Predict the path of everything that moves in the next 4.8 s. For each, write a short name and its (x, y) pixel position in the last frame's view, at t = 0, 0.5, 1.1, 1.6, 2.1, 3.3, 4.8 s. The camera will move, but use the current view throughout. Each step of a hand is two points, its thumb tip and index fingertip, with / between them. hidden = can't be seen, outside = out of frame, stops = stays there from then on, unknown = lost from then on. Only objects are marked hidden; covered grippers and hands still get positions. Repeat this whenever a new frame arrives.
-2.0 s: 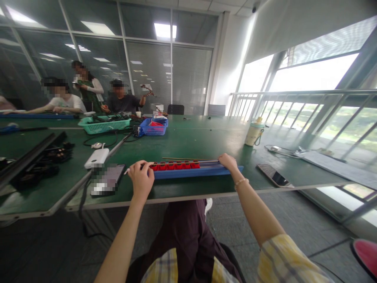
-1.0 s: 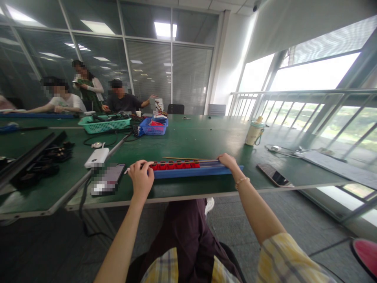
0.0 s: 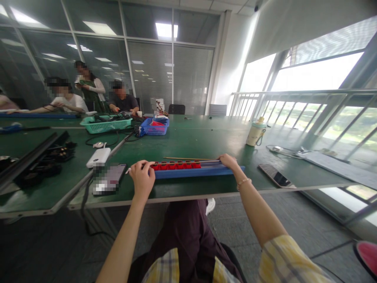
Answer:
thin brass rod: (185, 162) (185, 162) (185, 162) (188, 161) (191, 155) (191, 159) hidden

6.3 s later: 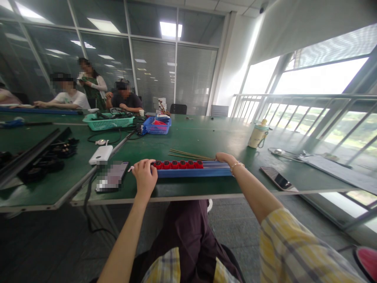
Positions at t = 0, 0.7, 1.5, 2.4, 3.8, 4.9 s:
thin brass rod: hidden (194, 154) (190, 160) stops

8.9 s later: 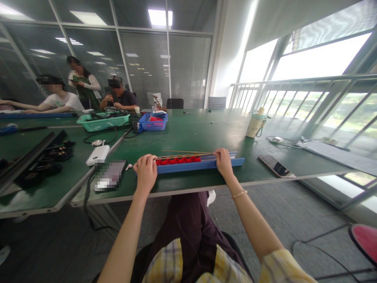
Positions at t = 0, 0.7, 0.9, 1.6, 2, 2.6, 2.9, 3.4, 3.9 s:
left hand: (154, 162)/(157, 159) (154, 162)/(157, 160) (155, 162)/(157, 159) (154, 162)/(149, 152) (154, 163)/(152, 155) (154, 162)/(154, 156) (154, 162)/(156, 157) (155, 162)/(156, 157) (152, 162)/(153, 157)
right hand: (215, 153)/(215, 155) (218, 152)/(217, 153) (218, 152)/(217, 153) (218, 152)/(216, 153) (216, 153)/(214, 154) (215, 153)/(213, 154) (217, 152)/(215, 151) (221, 150)/(218, 151) (222, 151)/(219, 154)

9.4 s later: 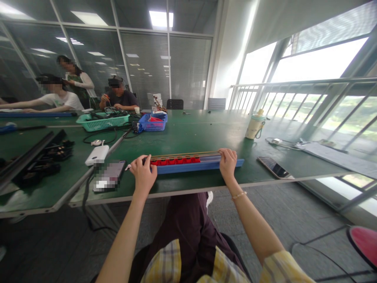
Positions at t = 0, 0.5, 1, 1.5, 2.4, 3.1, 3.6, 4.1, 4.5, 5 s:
right hand: (222, 152)/(217, 153) (222, 152)/(217, 153) (221, 150)/(216, 150) (218, 147)/(215, 147) (219, 154)/(215, 154) (219, 154)/(214, 154) (219, 154)/(215, 154) (217, 155)/(215, 154) (219, 155)/(215, 155) (218, 145)/(215, 144)

